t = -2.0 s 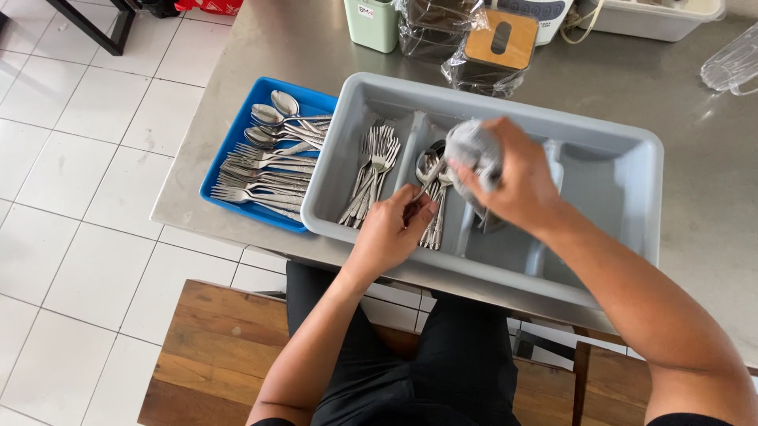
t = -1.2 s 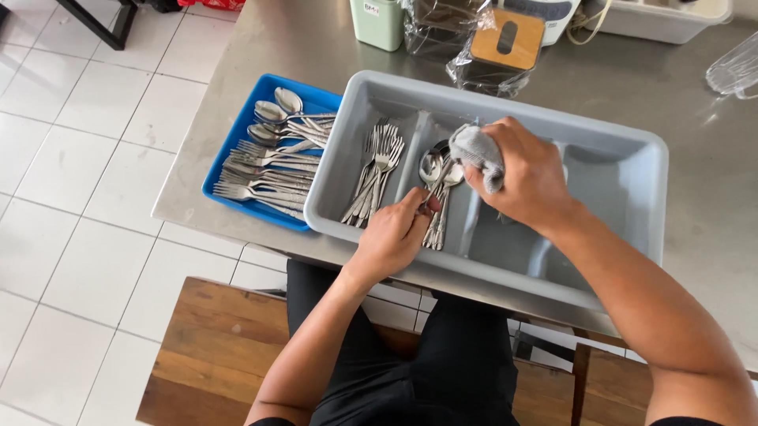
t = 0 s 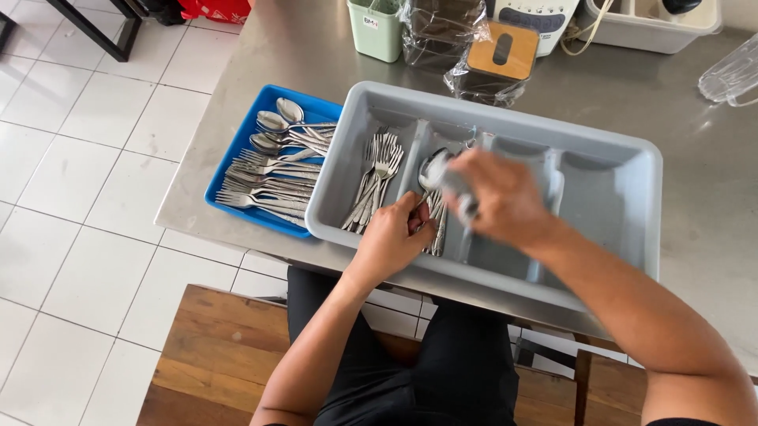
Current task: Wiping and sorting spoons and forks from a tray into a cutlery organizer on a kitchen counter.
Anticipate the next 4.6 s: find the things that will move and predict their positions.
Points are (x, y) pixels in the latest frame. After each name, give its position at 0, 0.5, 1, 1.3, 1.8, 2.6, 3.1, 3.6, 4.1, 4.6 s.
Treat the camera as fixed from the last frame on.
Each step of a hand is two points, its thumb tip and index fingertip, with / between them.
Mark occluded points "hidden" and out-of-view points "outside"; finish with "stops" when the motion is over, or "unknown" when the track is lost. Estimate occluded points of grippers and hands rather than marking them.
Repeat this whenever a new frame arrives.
gray cloth: (452, 183) (469, 164) (457, 178) (480, 152) (455, 181) (450, 187) (448, 193) (451, 180) (468, 161) (475, 159)
right hand: (444, 193)/(448, 170) (461, 169)/(466, 150) (451, 190)/(455, 167) (472, 157)/(481, 138) (445, 195)/(450, 170) (438, 197)/(442, 174) (435, 202)/(441, 178) (442, 191)/(446, 167) (455, 169)/(464, 152) (465, 168)/(474, 145)

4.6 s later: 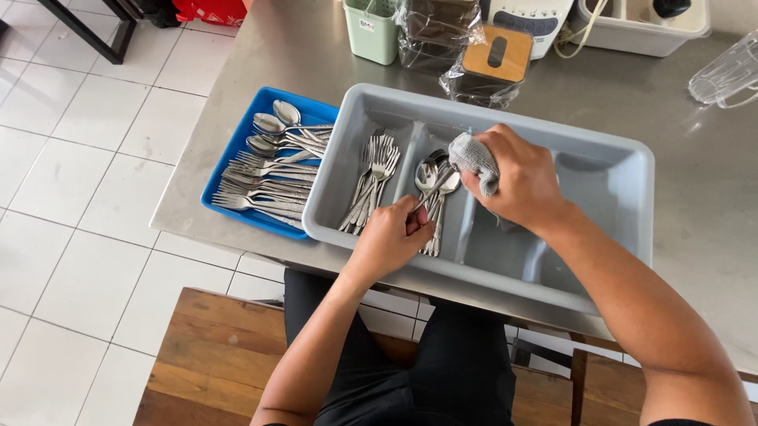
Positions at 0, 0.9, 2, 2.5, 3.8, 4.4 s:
gray cloth: (474, 160) (473, 167) (492, 170) (493, 167) (482, 173) (470, 170)
steel fork: (431, 192) (432, 191) (437, 186) (439, 175) (412, 157) (439, 175)
left hand: (431, 228)/(419, 225) (432, 230)/(421, 227) (418, 206)/(432, 206) (405, 200)/(419, 180) (400, 177)/(423, 204) (426, 200)/(438, 213)

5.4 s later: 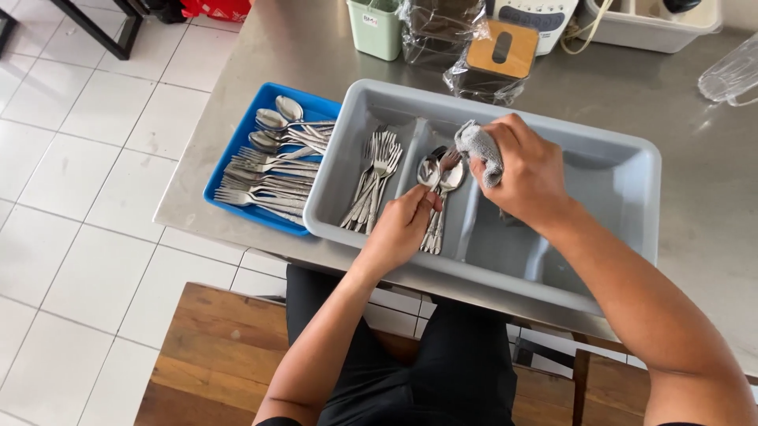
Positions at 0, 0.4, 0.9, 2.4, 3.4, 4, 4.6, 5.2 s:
gray cloth: (480, 149) (472, 154) (456, 179) (459, 174) (464, 164) (468, 155) (463, 164) (490, 150)
right hand: (473, 155)/(483, 137) (466, 163)/(474, 143) (450, 190)/(452, 164) (456, 187)/(463, 160) (461, 177)/(464, 152) (465, 167)/(470, 143) (458, 178)/(463, 148) (473, 153)/(491, 135)

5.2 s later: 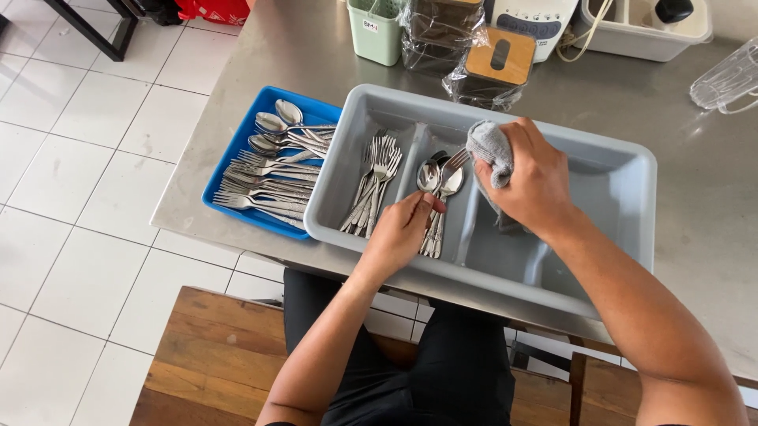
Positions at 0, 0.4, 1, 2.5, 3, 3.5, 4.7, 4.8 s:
gray cloth: (491, 156) (511, 150) (485, 159) (484, 182) (478, 181) (486, 172) (475, 176) (471, 184)
steel fork: (441, 182) (438, 181) (439, 189) (442, 196) stops
right hand: (475, 158)/(493, 141) (493, 139)/(515, 125) (467, 162)/(483, 147) (465, 185)/(472, 163) (462, 189)/(474, 163) (468, 172)/(479, 156) (459, 182)/(473, 165) (458, 193)/(469, 176)

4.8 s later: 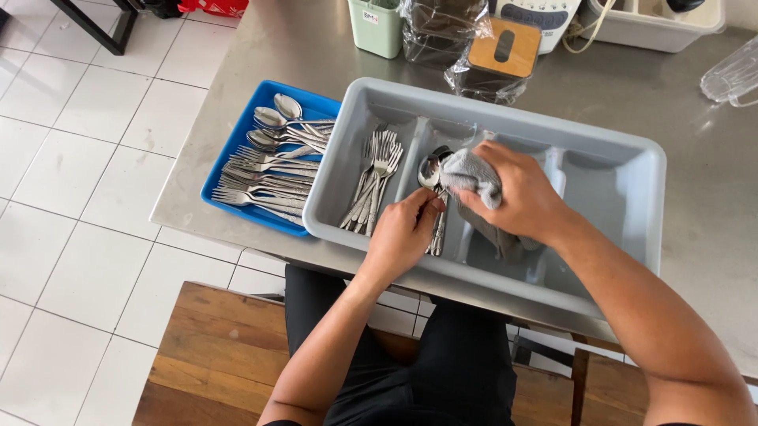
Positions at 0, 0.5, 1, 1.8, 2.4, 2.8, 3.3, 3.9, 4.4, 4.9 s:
gray cloth: (473, 181) (471, 182) (487, 169) (487, 157) (488, 180) (485, 174) (487, 167) (529, 140) stops
steel fork: (438, 194) (439, 195) (442, 193) (442, 192) (443, 194) (444, 195) (445, 193) (428, 168) (380, 172) (365, 176)
left hand: (435, 205)/(441, 208) (435, 206)/(442, 210) (435, 206)/(442, 210) (434, 208)/(441, 211) (436, 208)/(444, 214) (436, 208)/(444, 214) (434, 209)/(442, 215) (413, 200)/(427, 194) (365, 193)/(372, 170) (317, 166)/(314, 148)
right hand: (460, 190)/(470, 172) (456, 196)/(466, 167) (468, 175)/(481, 153) (472, 167)/(486, 143) (466, 187)/(476, 160) (466, 180)/(477, 155) (469, 173)/(483, 147) (508, 113)/(536, 106) (514, 116)/(527, 102) (513, 118)/(529, 100)

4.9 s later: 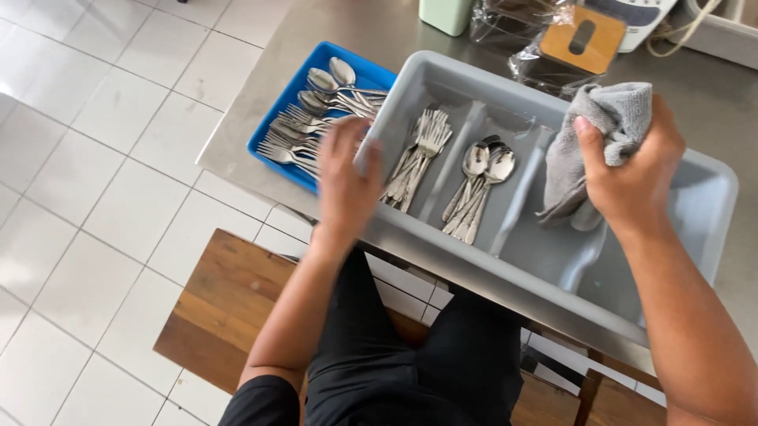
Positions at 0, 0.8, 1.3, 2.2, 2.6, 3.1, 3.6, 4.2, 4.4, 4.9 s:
gray cloth: (595, 142) (588, 151) (587, 150) (577, 150) (569, 153) (576, 149) (561, 156) (539, 154) (517, 174) (517, 178)
steel fork: hidden hidden (322, 140) (443, 128) (482, 154) (501, 157) (496, 163) (495, 173) (484, 179) (483, 182)
left hand: (371, 140)/(371, 122) (330, 143)/(334, 142) (322, 135)/(315, 135) (414, 165)/(427, 149) (457, 187)/(469, 179) (478, 193)/(488, 198) stops
right hand: (586, 117)/(608, 100) (565, 122)/(594, 118) (568, 123)/(596, 118) (556, 129)/(584, 121) (550, 134)/(575, 124) (554, 130)/(583, 116) (541, 143)/(565, 127) (525, 163)/(539, 144) (504, 188)/(514, 160) (505, 190)/(518, 159)

